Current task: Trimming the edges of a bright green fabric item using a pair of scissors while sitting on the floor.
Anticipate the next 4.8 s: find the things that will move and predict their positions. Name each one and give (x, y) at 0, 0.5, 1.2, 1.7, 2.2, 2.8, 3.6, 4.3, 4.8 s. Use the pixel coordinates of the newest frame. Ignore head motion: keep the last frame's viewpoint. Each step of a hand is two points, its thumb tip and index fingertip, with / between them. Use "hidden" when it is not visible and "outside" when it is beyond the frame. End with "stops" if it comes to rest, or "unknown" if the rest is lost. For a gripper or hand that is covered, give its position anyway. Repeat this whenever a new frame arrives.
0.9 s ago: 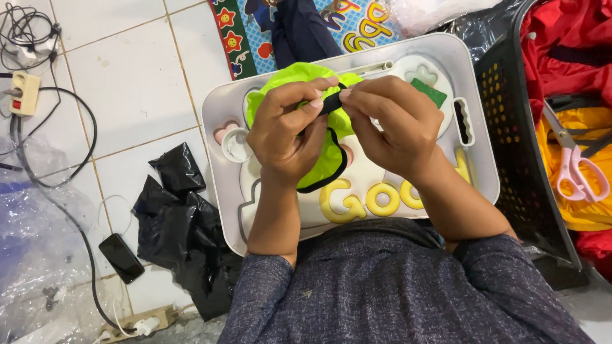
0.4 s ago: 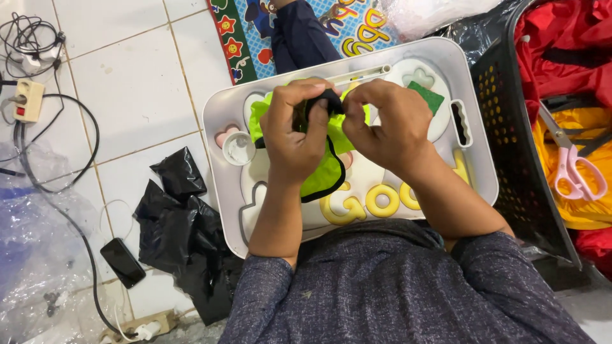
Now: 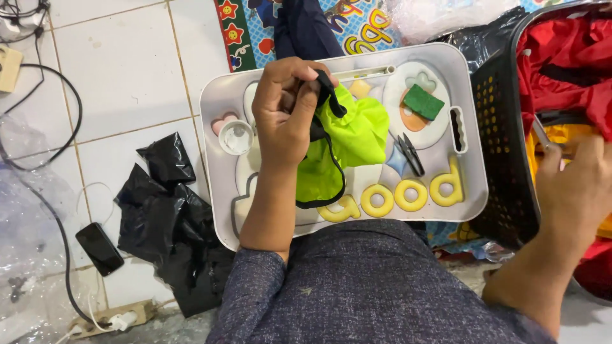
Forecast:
bright green fabric item with black trim: (338, 141) (344, 142) (347, 138) (346, 145) (345, 145) (348, 141) (343, 139) (305, 105) (299, 110)
pink-handled scissors: (553, 151) (545, 163) (507, 144) (393, 120) (394, 117) (412, 116) (424, 112) (414, 142) (406, 143)
left hand: (320, 91)/(309, 77) (335, 108)/(316, 78) (335, 104)/(323, 84) (337, 107)/(321, 84) (337, 111)/(322, 87) (336, 109)/(324, 86) (344, 113)/(319, 84) (335, 104)/(324, 105) (331, 101)/(324, 116)
right hand: (556, 149)/(571, 153) (548, 196)/(561, 183) (471, 179)/(508, 165) (401, 156)/(416, 134) (416, 150)/(420, 133) (407, 142)/(429, 137) (412, 151)/(436, 137) (413, 190)/(433, 162) (417, 177)/(430, 164)

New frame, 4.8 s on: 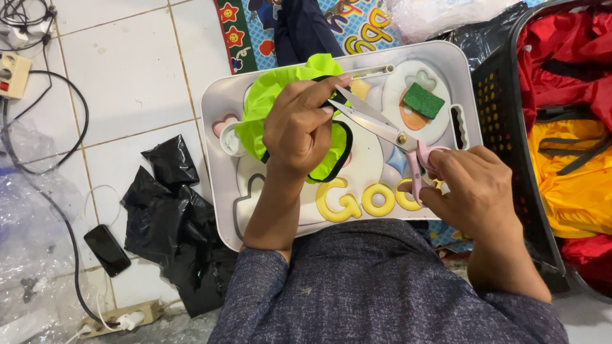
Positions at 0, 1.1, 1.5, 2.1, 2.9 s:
bright green fabric item with black trim: (296, 110) (315, 123) (312, 135) (317, 131) (326, 112)
pink-handled scissors: (405, 141) (465, 123) (577, 112) (565, 148) (556, 147)
left hand: (329, 100)/(321, 116) (339, 96)/(329, 74) (317, 90)/(318, 91) (306, 98)/(317, 80) (317, 94)/(320, 68)
right hand: (417, 175)/(430, 162) (438, 165)/(466, 149) (563, 162)/(576, 146) (560, 182)/(569, 187) (427, 128)/(445, 112)

